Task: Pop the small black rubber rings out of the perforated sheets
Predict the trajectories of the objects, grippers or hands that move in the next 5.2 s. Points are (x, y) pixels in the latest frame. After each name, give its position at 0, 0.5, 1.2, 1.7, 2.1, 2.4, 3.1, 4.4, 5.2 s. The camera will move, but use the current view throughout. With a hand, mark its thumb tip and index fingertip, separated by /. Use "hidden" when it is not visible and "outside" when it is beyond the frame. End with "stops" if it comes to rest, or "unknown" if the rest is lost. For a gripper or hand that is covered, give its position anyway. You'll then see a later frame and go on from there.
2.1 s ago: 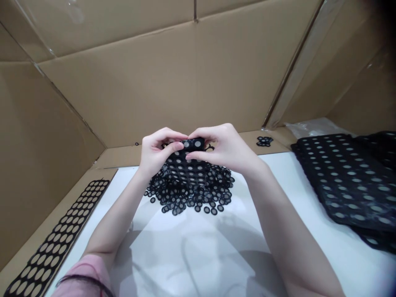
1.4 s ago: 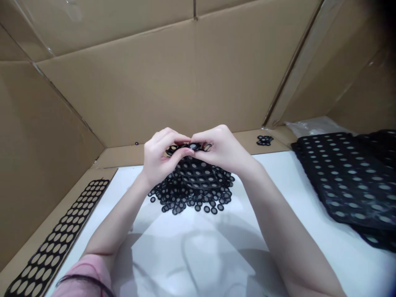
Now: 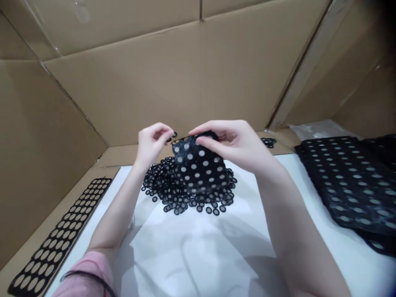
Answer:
black perforated rubber sheet: (199, 163) (210, 150) (197, 156) (195, 161) (190, 172) (190, 182) (201, 202) (205, 205) (206, 212)
left hand: (171, 132)/(169, 136) (178, 136)/(180, 136) (193, 144)/(192, 139) (191, 150)/(192, 146) (186, 161)/(190, 158) (186, 172)/(191, 163) (203, 199)/(205, 187) unknown
right hand: (199, 140)/(190, 136) (206, 124)/(201, 129) (196, 143)/(194, 136) (195, 149)/(194, 145) (192, 157)/(190, 152) (193, 170)/(192, 166) (205, 198)/(207, 191) (210, 197)/(210, 191) (208, 205)/(207, 198)

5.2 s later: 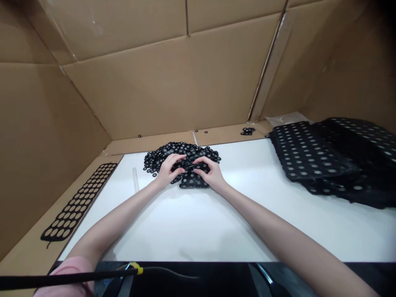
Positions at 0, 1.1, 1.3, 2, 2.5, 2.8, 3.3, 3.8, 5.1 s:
black perforated rubber sheet: (194, 174) (192, 178) (192, 179) (188, 177) (192, 185) (193, 186) (193, 184) (192, 183) (190, 185)
small black rubber ring: hidden hidden hidden hidden (211, 125) (241, 129) hidden hidden hidden
left hand: (185, 169)/(186, 158) (189, 175)/(186, 167) (188, 172)/(185, 171) (180, 155)/(179, 159) (219, 124)/(212, 129) (250, 125)/(242, 129) (220, 138)/(219, 142) (187, 168)/(190, 160) (191, 169)/(194, 168)

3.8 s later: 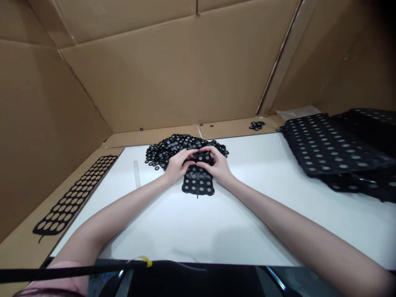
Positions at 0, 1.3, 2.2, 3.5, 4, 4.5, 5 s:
left hand: (193, 160)/(197, 152) (198, 161)/(200, 161) (197, 164)/(202, 161) (198, 160)/(199, 159) (196, 158)/(198, 161) (189, 150)/(190, 152) (170, 141)/(172, 141)
right hand: (197, 163)/(201, 152) (195, 165)/(201, 165) (196, 166)/(202, 165) (197, 166)/(197, 150) stops

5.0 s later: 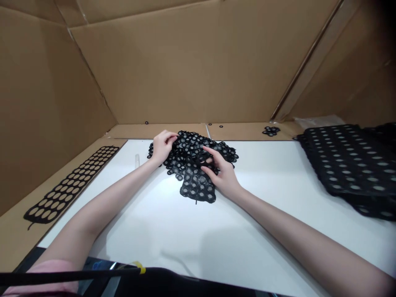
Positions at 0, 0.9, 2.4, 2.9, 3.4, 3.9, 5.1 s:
left hand: (175, 138)/(178, 138) (185, 149)/(192, 143) (198, 166)/(199, 162) (189, 165)/(194, 168) (200, 166)/(200, 162) (197, 161)/(194, 165) (193, 156)/(189, 157)
right hand: (204, 167)/(201, 149) (208, 162)/(202, 158) (201, 169)/(202, 159) (199, 170)/(199, 166) (201, 170)/(202, 161) (200, 171)/(201, 161) (199, 170)/(203, 171)

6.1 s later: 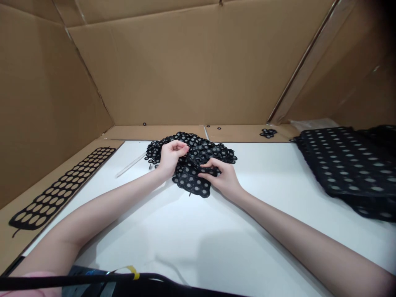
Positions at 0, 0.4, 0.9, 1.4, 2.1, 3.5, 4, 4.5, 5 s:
black perforated rubber sheet: (194, 177) (193, 177) (194, 179) (195, 178) (195, 177) (200, 184) (200, 184) (197, 181) (196, 180)
left hand: (190, 148)/(186, 149) (189, 146)/(185, 146) (181, 139)/(178, 140) (178, 146)/(181, 147) (183, 152)/(189, 149) (206, 177)/(205, 173) (202, 170)/(202, 174) (193, 157)/(197, 162) (192, 151)/(194, 155)
right hand: (199, 173)/(203, 172) (199, 172)/(202, 170) (200, 173)/(204, 173) (202, 170)/(205, 163) (202, 170)/(208, 158) (199, 175)/(205, 178) (200, 175)/(205, 179) (196, 176)/(197, 169) (197, 174)/(198, 165)

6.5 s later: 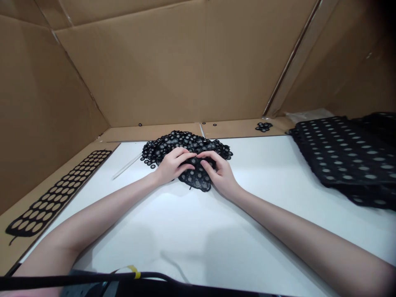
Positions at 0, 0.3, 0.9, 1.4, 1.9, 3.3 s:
left hand: (194, 167)/(197, 156) (195, 170)/(196, 160) (193, 165)/(193, 165) (193, 166)/(192, 163) (193, 166)/(191, 164) (193, 160)/(196, 158)
right hand: (203, 160)/(199, 158) (202, 161)/(198, 158) (196, 168)/(196, 165) stops

